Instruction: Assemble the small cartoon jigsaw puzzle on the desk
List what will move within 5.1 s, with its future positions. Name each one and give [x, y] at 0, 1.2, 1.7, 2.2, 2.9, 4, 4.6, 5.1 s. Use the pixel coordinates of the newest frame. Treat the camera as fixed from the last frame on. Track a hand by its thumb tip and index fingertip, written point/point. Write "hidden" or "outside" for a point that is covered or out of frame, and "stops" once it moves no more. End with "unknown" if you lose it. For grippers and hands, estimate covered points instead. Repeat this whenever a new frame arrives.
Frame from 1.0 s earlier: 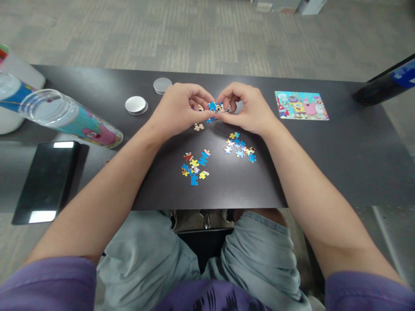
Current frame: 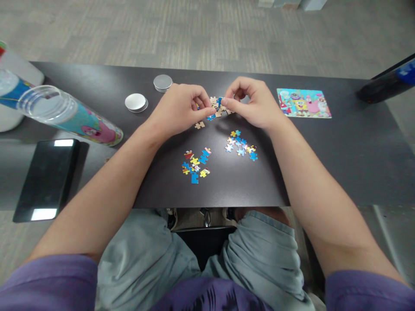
yellow puzzle piece: hidden [213, 101] [215, 109] [210, 139] [208, 144] [209, 141] [207, 147] [207, 147]
blue puzzle piece with red marking: hidden hidden hidden [199, 125] [202, 128] [200, 131] [200, 144] [200, 144]
left hand: [214, 113]/[207, 111] [215, 107]/[207, 111] [228, 102]/[204, 111] [202, 104]/[195, 106] [202, 131]/[201, 128] [203, 143]/[196, 131] [202, 133]/[196, 123] [197, 116]/[192, 111]
right hand: [213, 107]/[226, 102] [208, 107]/[219, 105] [209, 115]/[218, 113] [208, 141]/[213, 135] [211, 119]/[220, 116] [205, 145]/[218, 127] [205, 124]/[221, 118] [210, 117]/[216, 112]

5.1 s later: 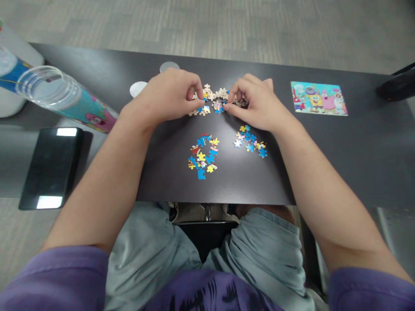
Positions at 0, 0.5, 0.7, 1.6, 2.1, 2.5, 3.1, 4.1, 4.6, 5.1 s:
pink puzzle piece: [218, 106] [216, 108] [217, 109] [225, 110] [221, 107] [227, 109] [226, 125] [240, 130] stops
blue and yellow puzzle piece: [205, 110] [206, 111] [206, 112] [206, 108] [208, 106] [211, 107] hidden [219, 111] [215, 127] [215, 127]
left hand: [206, 108]/[200, 102] [203, 111]/[201, 109] [206, 114]/[203, 110] [204, 116]/[204, 109] [206, 113]/[207, 106] [208, 115]/[210, 109] [209, 113]/[208, 107] [222, 110]/[216, 104] [220, 107]/[208, 100] [216, 116]/[213, 111]
right hand: [218, 110]/[224, 105] [216, 113]/[217, 108] [215, 113]/[217, 109] [219, 114]/[218, 111] [217, 113]/[218, 108] [220, 114]/[225, 109] [218, 122]/[227, 109] [213, 116]/[223, 115] [213, 115]/[225, 113] [213, 121]/[225, 114]

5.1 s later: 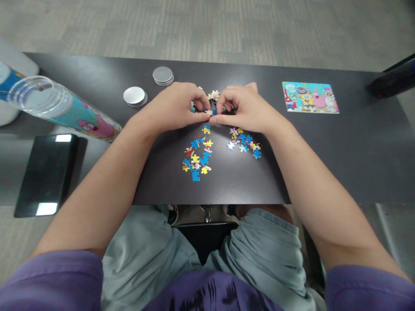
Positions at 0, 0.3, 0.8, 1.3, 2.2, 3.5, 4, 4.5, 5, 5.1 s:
blue and yellow puzzle piece: [206, 130] [206, 130] [206, 130] [207, 138] [208, 139] hidden hidden hidden hidden hidden
blue puzzle piece with tan back: [209, 112] [206, 107] [207, 116] [206, 133] [205, 131] hidden hidden hidden hidden hidden
blue puzzle piece: [215, 111] [212, 112] [214, 112] [213, 114] [218, 122] [207, 139] [207, 139] hidden hidden hidden
blue edge puzzle piece: hidden hidden hidden hidden [217, 106] [219, 120] [211, 134] stops
left hand: [209, 118]/[207, 113] [203, 108]/[202, 109] [205, 114]/[201, 110] [208, 128]/[204, 117] [213, 121]/[212, 118] [209, 106]/[205, 107] [201, 111]/[197, 106] [203, 122]/[194, 112] [199, 119]/[190, 109] [200, 115]/[191, 108]
right hand: [207, 123]/[218, 116] [210, 118]/[218, 114] [215, 114]/[215, 111] [213, 115]/[218, 113] [210, 113]/[218, 111] [214, 124]/[223, 116] [209, 131]/[214, 122] [207, 122]/[214, 121] stops

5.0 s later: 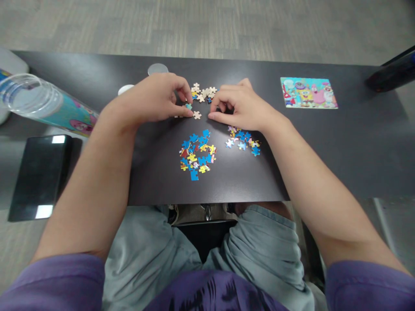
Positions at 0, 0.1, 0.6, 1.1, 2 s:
turquoise puzzle piece: [189, 106] [191, 107] [203, 112] [209, 115] [205, 131]
left hand: [196, 117]/[186, 107] [197, 112]/[188, 106] [213, 111]/[203, 103] [202, 122]/[194, 113] [207, 107]/[187, 97]
right hand: [205, 118]/[213, 117] [206, 117]/[214, 116] [201, 113]/[211, 113] [205, 113]/[218, 110] [201, 110]/[212, 108]

